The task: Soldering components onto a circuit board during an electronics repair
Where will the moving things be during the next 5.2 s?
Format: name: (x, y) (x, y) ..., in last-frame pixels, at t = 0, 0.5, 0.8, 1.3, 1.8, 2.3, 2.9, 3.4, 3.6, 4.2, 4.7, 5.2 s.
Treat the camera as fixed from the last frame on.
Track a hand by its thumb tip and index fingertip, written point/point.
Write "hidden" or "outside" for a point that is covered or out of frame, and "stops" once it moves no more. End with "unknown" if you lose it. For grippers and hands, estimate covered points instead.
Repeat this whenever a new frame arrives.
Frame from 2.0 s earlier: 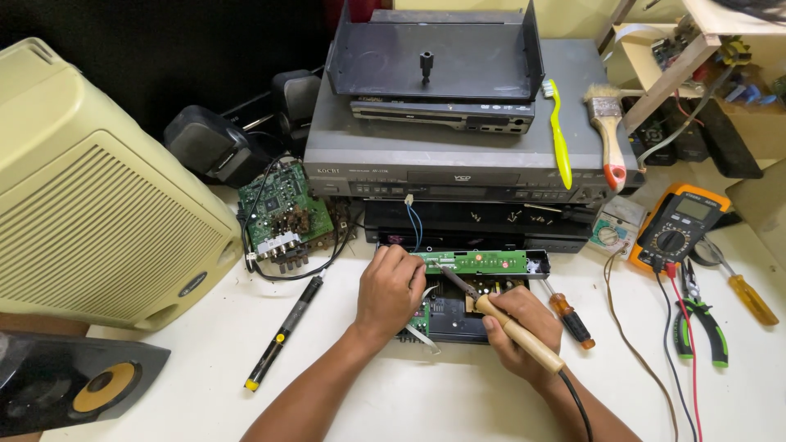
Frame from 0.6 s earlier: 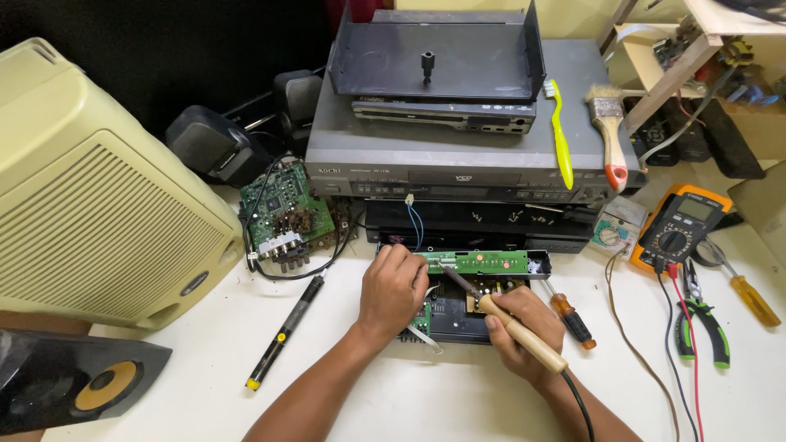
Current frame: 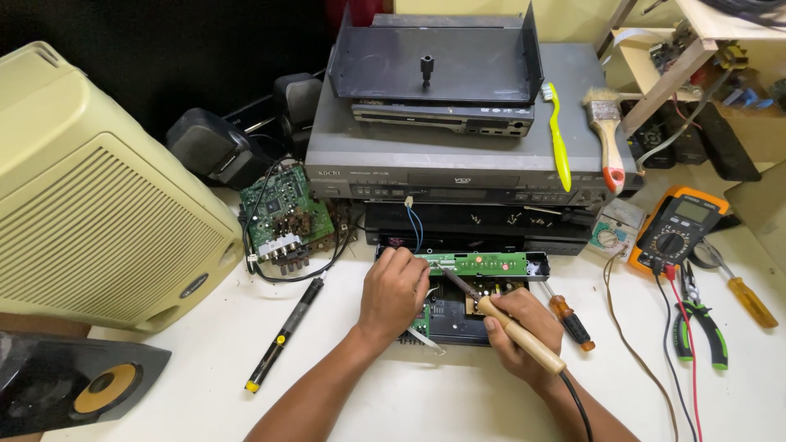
wooden-handled soldering iron: (495, 313) (496, 313) (500, 315) (504, 316) (499, 314) (499, 314) (514, 322) (622, 342) (625, 348) (569, 349) (493, 324) (529, 293)
small green solder wire spool: hidden hidden hidden hidden hidden hidden hidden hidden hidden hidden (342, 302) (335, 332)
left hand: (426, 267)/(425, 269) (427, 268)/(426, 267) (422, 266)/(423, 266) (424, 266)/(424, 267) (426, 267)/(426, 267) (426, 267)/(426, 267) (427, 267)/(427, 268) (417, 271)/(421, 268) (413, 271)/(421, 269) (402, 269)/(409, 265) (354, 311)/(360, 308) (345, 303)/(356, 300)
right hand: (489, 318)/(491, 302) (489, 318)/(491, 303) (493, 319)/(495, 302) (500, 319)/(499, 303) (492, 318)/(493, 302) (492, 318)/(494, 303) (510, 327)/(513, 311) (622, 374)/(609, 336) (613, 383)/(610, 343) (550, 356)/(557, 342) (482, 332)/(483, 316) (533, 306)/(531, 281)

